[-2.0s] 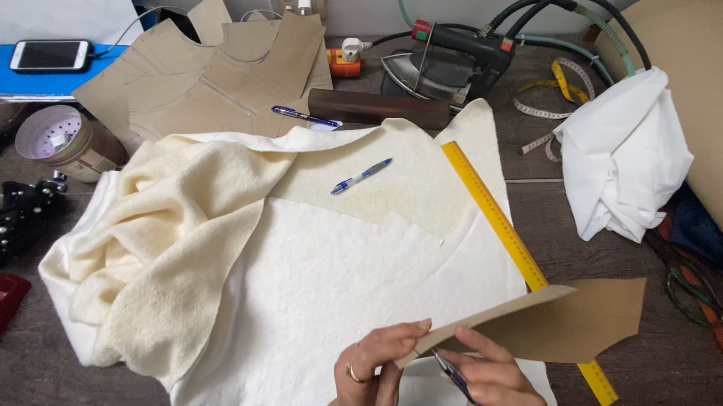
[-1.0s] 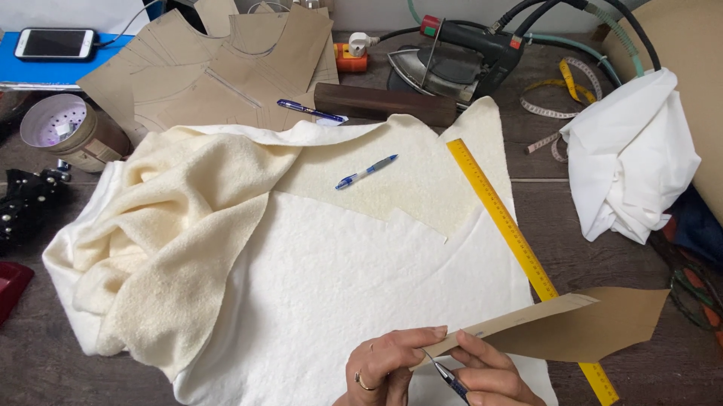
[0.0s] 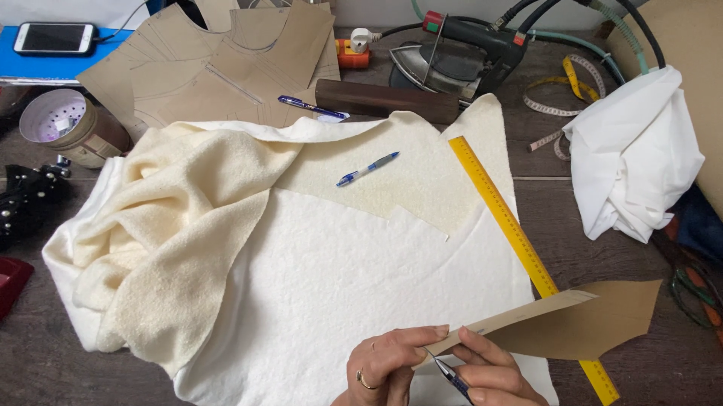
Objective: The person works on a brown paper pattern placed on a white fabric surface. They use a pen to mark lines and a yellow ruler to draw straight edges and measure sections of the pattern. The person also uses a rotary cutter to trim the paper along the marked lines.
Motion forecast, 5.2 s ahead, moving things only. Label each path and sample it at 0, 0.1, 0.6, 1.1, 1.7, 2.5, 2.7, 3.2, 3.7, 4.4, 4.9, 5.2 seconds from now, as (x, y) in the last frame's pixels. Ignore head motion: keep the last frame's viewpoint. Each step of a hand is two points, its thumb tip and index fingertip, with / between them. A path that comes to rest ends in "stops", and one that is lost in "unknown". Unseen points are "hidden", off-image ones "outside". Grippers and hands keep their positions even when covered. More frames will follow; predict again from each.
brown paper pattern piece: (548, 325) (548, 324) (545, 323) (479, 340) (489, 333) (477, 333) (468, 348) stops
black pen: (455, 381) (455, 381) (457, 379) (523, 364) (553, 332) (547, 302) (556, 323) (555, 296) (560, 299) (467, 287) (482, 274) (485, 270)
yellow ruler: (533, 268) (533, 268) (533, 268) (533, 268) (533, 268) (533, 268) (533, 268) (530, 248) (478, 261) (390, 293) (385, 282) (387, 280)
left hand: (401, 348)/(420, 356) (401, 347)/(419, 357) (401, 350)/(418, 355) (383, 317)/(384, 315) (386, 306)/(387, 301) (399, 328)/(398, 317) (394, 332)/(393, 325) (387, 314)/(374, 286) (348, 330)/(342, 315) (371, 349)/(375, 317) (370, 343)/(385, 322) (372, 341)/(386, 321)
right hand: (483, 405)/(474, 399) (484, 404)/(475, 399) (489, 405)/(479, 397) (527, 375)/(510, 353) (509, 316)/(509, 289) (532, 302)/(531, 282) (532, 315)/(535, 308) (563, 309)/(553, 277) (547, 301)/(543, 282) (461, 289)/(446, 269) (461, 272)/(472, 250) (462, 269)/(476, 249)

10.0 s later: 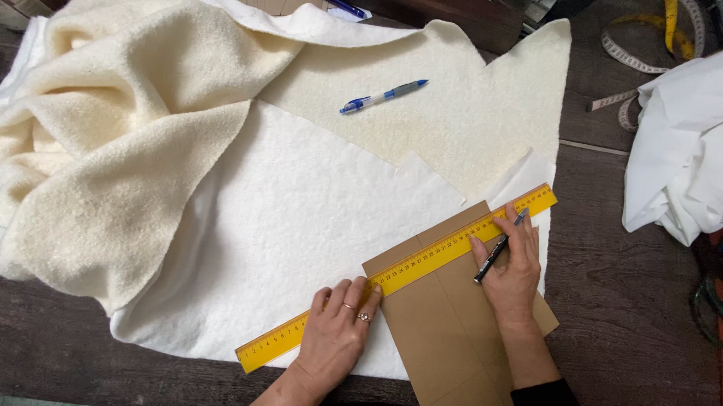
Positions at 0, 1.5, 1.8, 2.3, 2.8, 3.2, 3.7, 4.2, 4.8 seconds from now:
black pen: (500, 247) (404, 259) (400, 259) (431, 240) (517, 196) (522, 192) (604, 272) (586, 398) (567, 392)
yellow ruler: (399, 277) (397, 276) (396, 276) (397, 276) (388, 281) (385, 281) (391, 278) (365, 275) (294, 229)
left hand: (362, 305)/(377, 285) (416, 310)/(415, 290) (417, 308)/(414, 285) (422, 309)/(423, 283) (411, 308)/(420, 285) (402, 309)/(411, 287) (385, 288)/(399, 277) (350, 279)/(333, 287) (363, 251)/(359, 234)
right hand: (471, 241)/(493, 222) (382, 270)/(378, 272) (380, 270)/(375, 270) (410, 250)/(407, 250) (494, 200)/(490, 211) (500, 195)/(496, 207) (579, 251)/(560, 246) (557, 376)/(561, 367) (543, 377)/(542, 367)

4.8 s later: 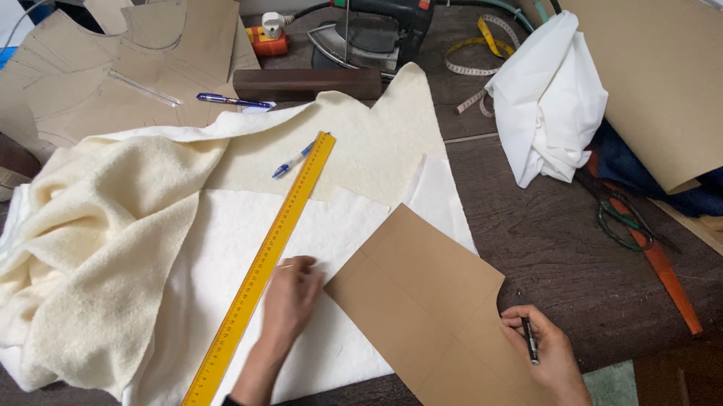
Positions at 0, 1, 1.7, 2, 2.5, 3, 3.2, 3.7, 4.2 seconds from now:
brown paper pattern piece: (429, 316) (402, 311) (388, 299) (397, 295) stops
black pen: (528, 332) (538, 271) (473, 298) (495, 319) (473, 327) (467, 334) (463, 335) stops
left hand: (319, 274)/(313, 263) (326, 287)/(325, 281) (347, 329)/(358, 313) (359, 338)/(373, 324) (370, 343)/(376, 331) (366, 340)/(374, 332) (372, 336)/(376, 335) (380, 335)/(378, 339) (381, 335)/(378, 338)
right hand: (505, 327)/(503, 319) (522, 257)/(515, 238) (464, 290)/(450, 268) (481, 313)/(468, 294) (472, 316)/(451, 307) (452, 330)/(441, 321) (449, 331)/(439, 326) stops

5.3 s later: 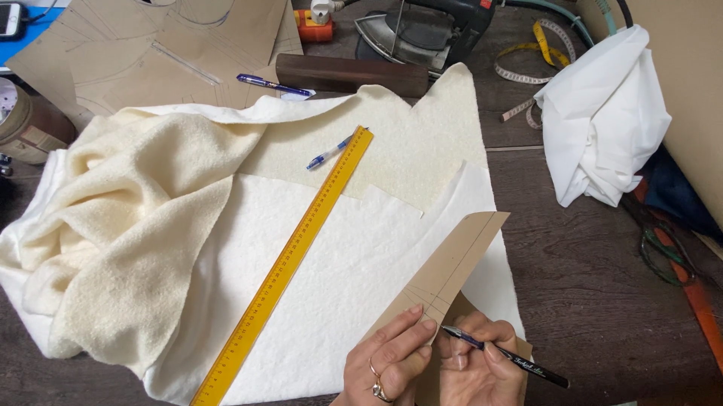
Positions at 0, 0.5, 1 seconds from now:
black pen: (505, 356) (521, 345) (513, 342)
right hand: (489, 350)/(480, 347) (503, 336)/(495, 331) (496, 333)/(488, 329)

